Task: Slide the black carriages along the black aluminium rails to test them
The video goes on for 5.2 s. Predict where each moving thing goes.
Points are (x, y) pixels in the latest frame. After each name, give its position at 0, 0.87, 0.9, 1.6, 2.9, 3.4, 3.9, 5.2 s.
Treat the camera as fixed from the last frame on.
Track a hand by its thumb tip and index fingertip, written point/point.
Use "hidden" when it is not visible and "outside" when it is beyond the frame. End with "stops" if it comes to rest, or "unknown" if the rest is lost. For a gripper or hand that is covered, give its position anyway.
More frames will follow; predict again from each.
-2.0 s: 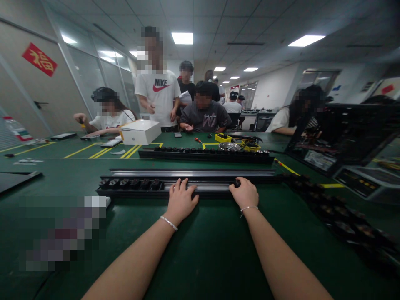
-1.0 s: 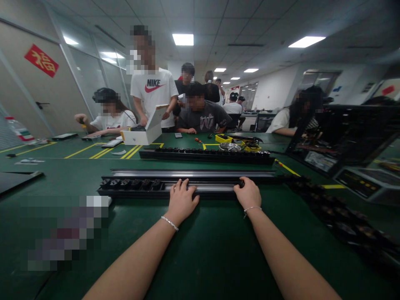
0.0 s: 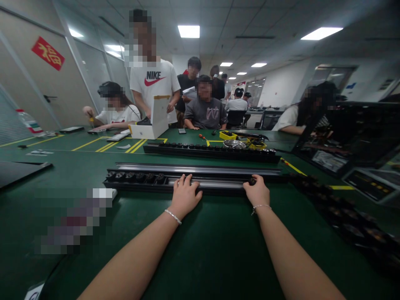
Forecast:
black wheeled carriage: (252, 181) (254, 181) (254, 181) (264, 182) outside outside hidden hidden
left hand: (200, 192)/(199, 185) (201, 192)/(197, 187) (201, 192)/(197, 187) (201, 192)/(196, 187) (200, 191)/(197, 187) (200, 191)/(196, 186) (197, 188)/(194, 179) (175, 183)/(171, 176)
right hand: (247, 183)/(252, 177) (249, 183)/(253, 178) (249, 183)/(253, 178) (258, 184)/(262, 180) outside outside (348, 220)/(347, 208) (243, 190)/(240, 189)

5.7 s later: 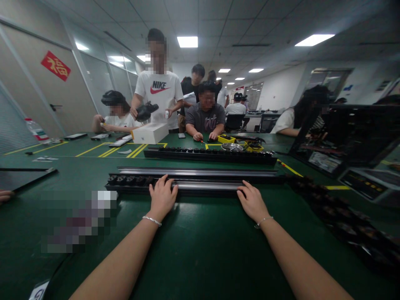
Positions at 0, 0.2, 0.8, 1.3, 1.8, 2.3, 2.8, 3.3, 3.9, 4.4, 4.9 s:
black wheeled carriage: (166, 182) (167, 182) (169, 182) (171, 182) (172, 181) (174, 182) hidden hidden (176, 182) stops
left hand: (175, 186)/(173, 181) (174, 186)/(170, 176) (173, 186)/(164, 176) (175, 186)/(167, 176) (175, 186)/(168, 176) (176, 187)/(171, 177) unknown

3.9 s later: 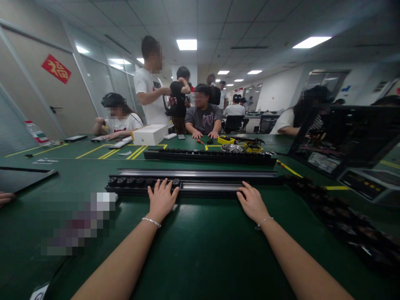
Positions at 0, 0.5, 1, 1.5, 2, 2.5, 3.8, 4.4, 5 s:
black wheeled carriage: (176, 183) (177, 183) (178, 182) (179, 183) (180, 183) (181, 183) (185, 183) stops
left hand: (177, 188)/(172, 182) (177, 188)/(173, 182) (178, 188)/(173, 182) (179, 189)/(175, 182) (180, 189)/(175, 182) (181, 189)/(177, 182) (184, 190)/(180, 183) unknown

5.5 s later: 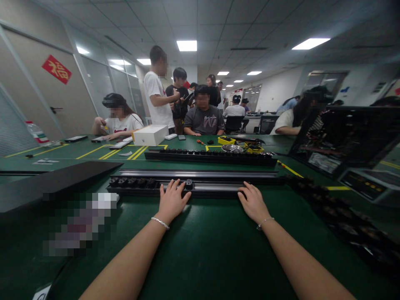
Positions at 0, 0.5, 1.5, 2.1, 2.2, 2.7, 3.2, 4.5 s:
black wheeled carriage: (189, 183) (189, 184) (193, 183) (198, 184) (199, 184) (200, 184) (203, 184) (207, 184)
left hand: (189, 192)/(185, 183) (189, 193)/(184, 184) (190, 194)/(187, 187) (193, 196)/(192, 188) (194, 197)/(193, 188) (195, 197)/(194, 188) (197, 199)/(196, 188) (195, 202)/(198, 187)
right hand: (239, 192)/(238, 191) (239, 193)/(237, 191) (239, 192)/(237, 191) (239, 192)/(238, 191) (240, 193)/(238, 191) (239, 192)/(238, 191) (239, 192)/(237, 191) (217, 198)/(210, 190)

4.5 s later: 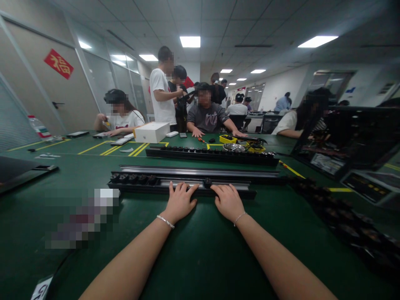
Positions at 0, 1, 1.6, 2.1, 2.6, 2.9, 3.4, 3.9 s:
black wheeled carriage: (208, 182) (211, 182) (216, 182) (220, 183) (224, 183) (224, 183) (226, 184) (228, 184)
right hand: (217, 197)/(210, 188) (223, 197)/(215, 188) (227, 196)/(220, 189) (231, 195)/(223, 189) (236, 194)/(228, 190) (236, 195)/(227, 190) (238, 194)/(229, 190) (239, 193)/(231, 190)

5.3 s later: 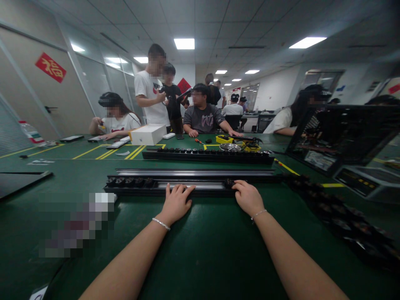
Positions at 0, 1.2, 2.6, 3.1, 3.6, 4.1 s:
black wheeled carriage: (229, 183) (233, 183) (239, 183) (241, 183) (244, 184) (245, 184)
right hand: (239, 190)/(232, 189) (229, 184)/(231, 181) (235, 184)/(236, 181) (237, 184)/(239, 180) (240, 184)/(240, 181) (241, 184)/(243, 182)

